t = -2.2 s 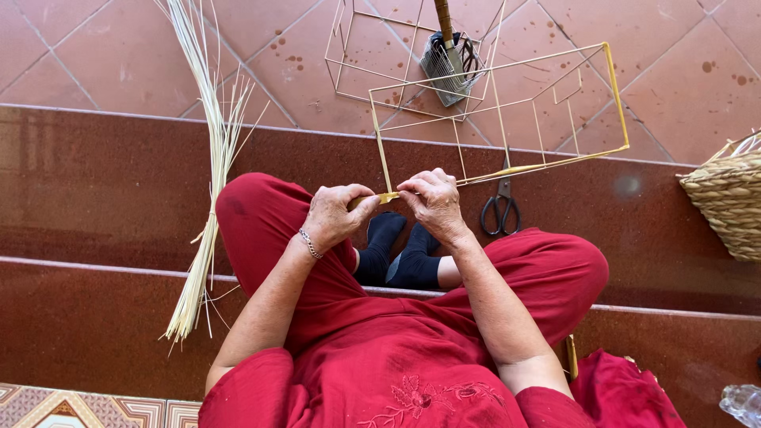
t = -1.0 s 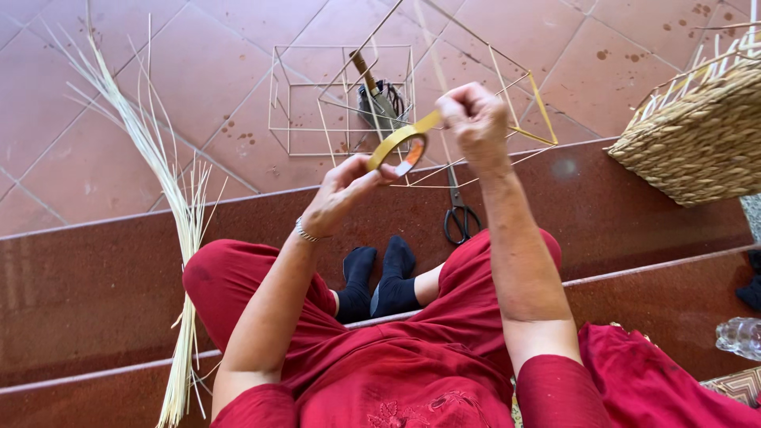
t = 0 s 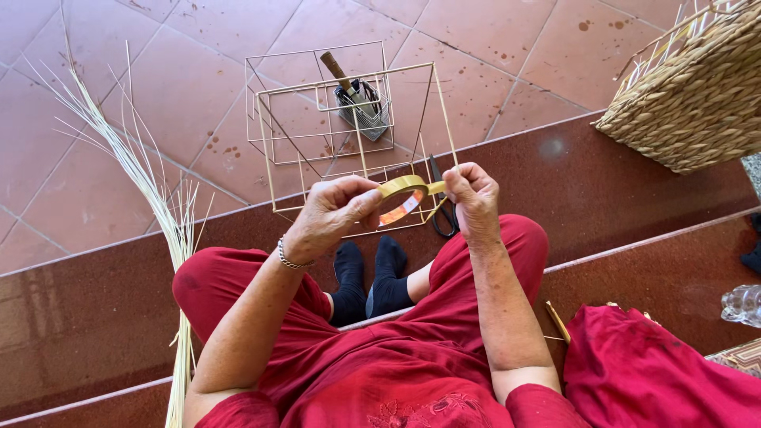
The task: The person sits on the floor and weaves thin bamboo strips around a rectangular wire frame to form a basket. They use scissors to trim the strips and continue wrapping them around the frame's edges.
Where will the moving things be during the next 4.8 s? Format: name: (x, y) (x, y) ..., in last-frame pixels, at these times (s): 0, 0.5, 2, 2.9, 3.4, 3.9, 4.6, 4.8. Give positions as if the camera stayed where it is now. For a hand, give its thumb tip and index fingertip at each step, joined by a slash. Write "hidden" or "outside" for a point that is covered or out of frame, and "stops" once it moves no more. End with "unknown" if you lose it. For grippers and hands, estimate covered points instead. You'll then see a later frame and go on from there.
rectangular wire basket frame with yellow taped edges: (357, 149) (358, 168) (356, 166) (357, 166) (360, 170) (357, 169) (351, 162) (341, 163)
roll of yellow tape: (397, 201) (286, 228) (294, 228) (303, 230) (304, 233) (299, 236) (290, 237) (277, 252)
left hand: (373, 196)/(385, 195) (269, 210)/(275, 224) (307, 231)/(298, 228) (308, 227)/(304, 227) (312, 230)/(308, 232) (314, 238)/(305, 234) (303, 256)/(271, 202) (282, 263)/(260, 220)
right hand: (451, 170)/(453, 174) (449, 181)/(461, 161) (396, 205)/(410, 200) (367, 203)/(376, 197) (387, 205)/(391, 196) (464, 164)/(455, 157) (332, 241)/(324, 225) (292, 241)/(288, 228)

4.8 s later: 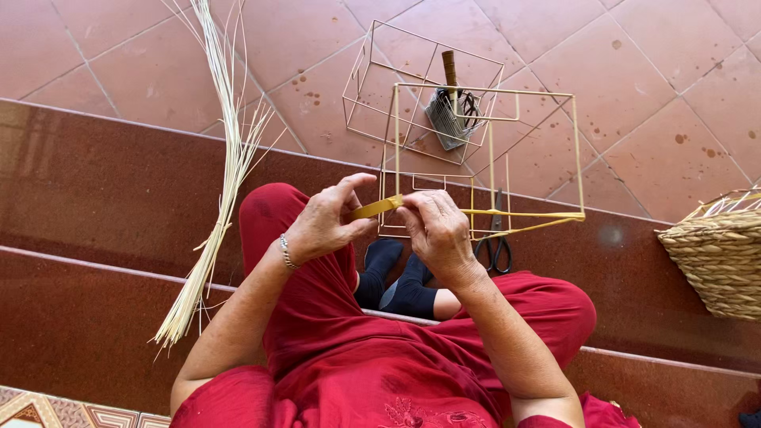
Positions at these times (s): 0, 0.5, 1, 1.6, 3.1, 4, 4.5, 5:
rectangular wire basket frame with yellow taped edges: (482, 160) (481, 164) (522, 137) (474, 169) (457, 177) (459, 176) (469, 180) (508, 182)
roll of yellow tape: (372, 210) (370, 238) (443, 189) (495, 220) (318, 201) hidden hidden hidden
left hand: (371, 223)/(372, 175) (378, 224)/(374, 220) (415, 201)/(421, 199) (498, 205)/(497, 213) (342, 203)/(318, 193) (347, 201)/(346, 201) (369, 206)/(366, 205) (405, 219)/(403, 217)
right hand: (399, 209)/(405, 196) (393, 206)/(410, 213) (544, 145)/(544, 163) (574, 216)/(577, 231) (551, 229)/(561, 218) (466, 222)/(472, 220) (567, 230)/(577, 236) (496, 229)/(506, 222)

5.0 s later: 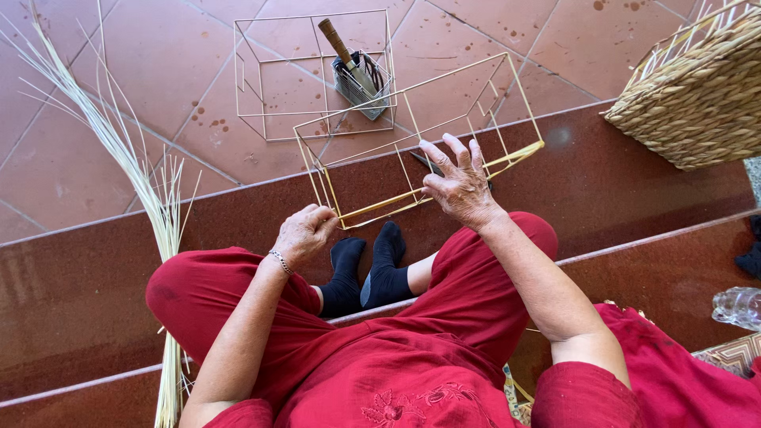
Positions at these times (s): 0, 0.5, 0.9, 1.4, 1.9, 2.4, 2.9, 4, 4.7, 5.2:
rectangular wire basket frame with yellow taped edges: (416, 143) (421, 146) (414, 141) (412, 143) (421, 140) (431, 129) (333, 104) (334, 151) stops
roll of yellow tape: hidden (327, 227) (318, 217) (316, 239) (335, 238) (340, 173) (375, 147) (223, 239) (216, 232) (214, 232)
left hand: (333, 221)/(333, 219) (339, 222)/(336, 222) (332, 217)/(326, 201) (325, 220)/(324, 214) (338, 219)/(335, 229) (320, 202)/(328, 200) (326, 132)/(353, 132) (238, 225)/(234, 230) (248, 225)/(223, 230) (265, 228)/(262, 216)
right hand: (425, 193)/(430, 184) (375, 217)/(375, 214) (331, 214)/(337, 211) (331, 224)/(334, 219) (332, 216)/(341, 211) (370, 129)/(370, 137) (446, 129)/(433, 124) (434, 174)/(434, 158) (435, 173)/(434, 158) (415, 172)/(412, 169)

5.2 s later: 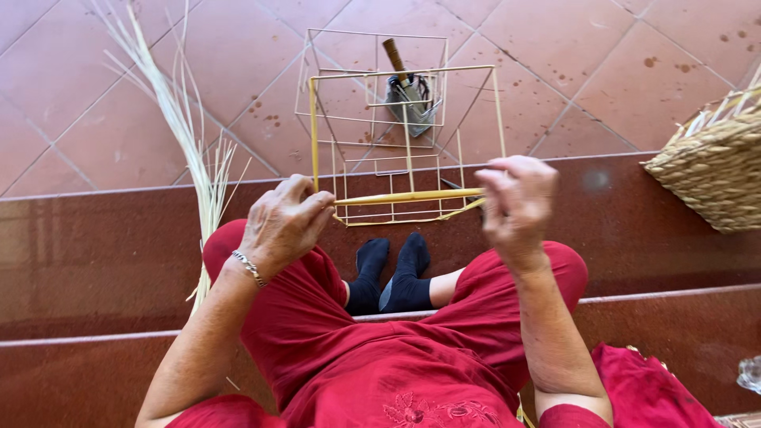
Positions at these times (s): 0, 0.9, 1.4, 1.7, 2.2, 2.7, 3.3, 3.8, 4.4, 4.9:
rectangular wire basket frame with yellow taped edges: (407, 149) (403, 138) (426, 139) (421, 123) (414, 125) (415, 117) (389, 113) (375, 114) stops
roll of yellow tape: (282, 208) (280, 207) (289, 198) (314, 198) (339, 205) (327, 203) (327, 221) (327, 225) (335, 226) (332, 236)
black-handled scissors: (466, 194) (466, 194) (466, 194) (466, 194) (477, 204) (500, 186) (490, 261) (402, 271) (385, 253) (376, 252)
left hand: (330, 212)/(329, 200) (351, 213)/(338, 209) (360, 212)/(350, 209) (379, 218)/(373, 214) (371, 231)/(370, 220) (377, 222)/(371, 217) (337, 213)/(336, 196) (337, 207)/(338, 205) (343, 208)/(342, 209) (339, 209)/(338, 212)
right hand: (484, 179)/(483, 176) (492, 175)/(497, 158) (414, 195)/(428, 190) (598, 139)/(593, 137) (491, 220)/(497, 210) (501, 200)/(517, 186) (521, 277)/(476, 241) (419, 287)/(400, 264) (387, 267)/(384, 242) (382, 267)/(376, 236)

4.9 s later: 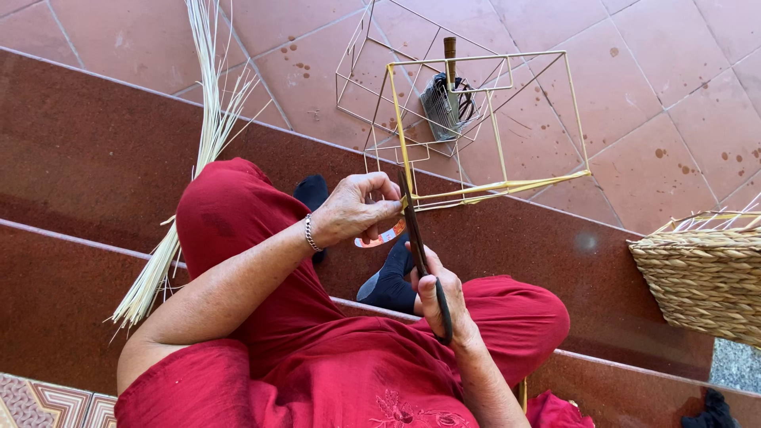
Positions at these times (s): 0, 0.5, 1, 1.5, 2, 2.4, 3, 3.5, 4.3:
rectangular wire basket frame with yellow taped edges: (478, 128) (481, 131) (480, 133) (483, 133) (490, 137) (451, 131) (435, 127) (436, 143) (480, 143)
roll of yellow tape: (379, 228) (381, 227) (380, 230) (375, 232) (402, 216) (426, 189) (477, 123) (480, 100) (453, 246)
black-handled scissors: (422, 262) (422, 258) (426, 257) (425, 259) (539, 241) (499, 247) (563, 242) stops
left hand: (398, 205)/(393, 206) (399, 208)/(395, 207) (397, 210)/(394, 209) (398, 214)/(393, 214) (417, 224)/(417, 217) (425, 161)/(422, 158) (485, 68)/(481, 72) (497, 70)/(493, 69) (448, 251)/(456, 241)
right hand: (428, 279)/(413, 242) (426, 273)/(410, 245) (432, 280)/(413, 244) (425, 280)/(414, 247) (525, 226)/(530, 234) (482, 254)/(496, 250) (423, 257)/(426, 242) (452, 242)/(437, 250) (464, 260)/(474, 248)

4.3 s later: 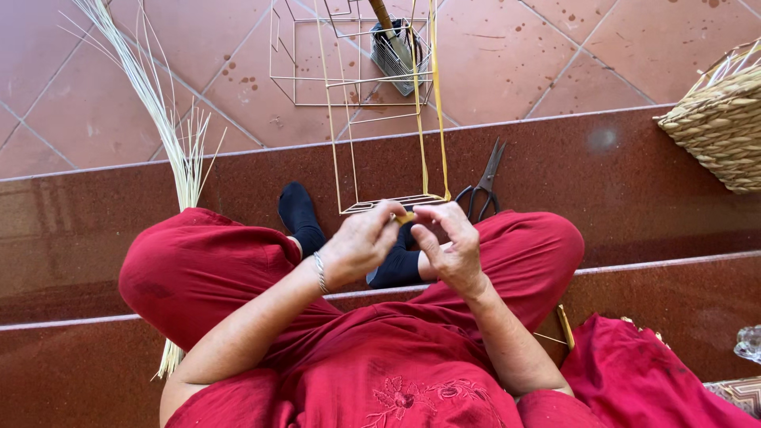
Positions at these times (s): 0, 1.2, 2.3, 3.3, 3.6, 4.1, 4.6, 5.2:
rectangular wire basket frame with yellow taped edges: (383, 101) (384, 103) (382, 109) (387, 103) (380, 106) (360, 104) (340, 123) (330, 126)
roll of yellow tape: (401, 219) (397, 221) (317, 213) (310, 227) hidden hidden hidden (398, 266)
left hand: (397, 225)/(402, 211) (403, 223)/(398, 205) (344, 209)/(321, 211) (356, 214)/(358, 210) (370, 217)/(365, 214) (395, 234)/(389, 230) (411, 247)/(411, 239) (411, 241)/(407, 239)
right hand: (416, 228)/(421, 212) (447, 193)/(460, 189) (445, 194)/(452, 193) (456, 200)/(464, 183) (444, 191)/(435, 193) (458, 176)/(451, 181) (463, 170)/(455, 177) (455, 155)/(455, 152)

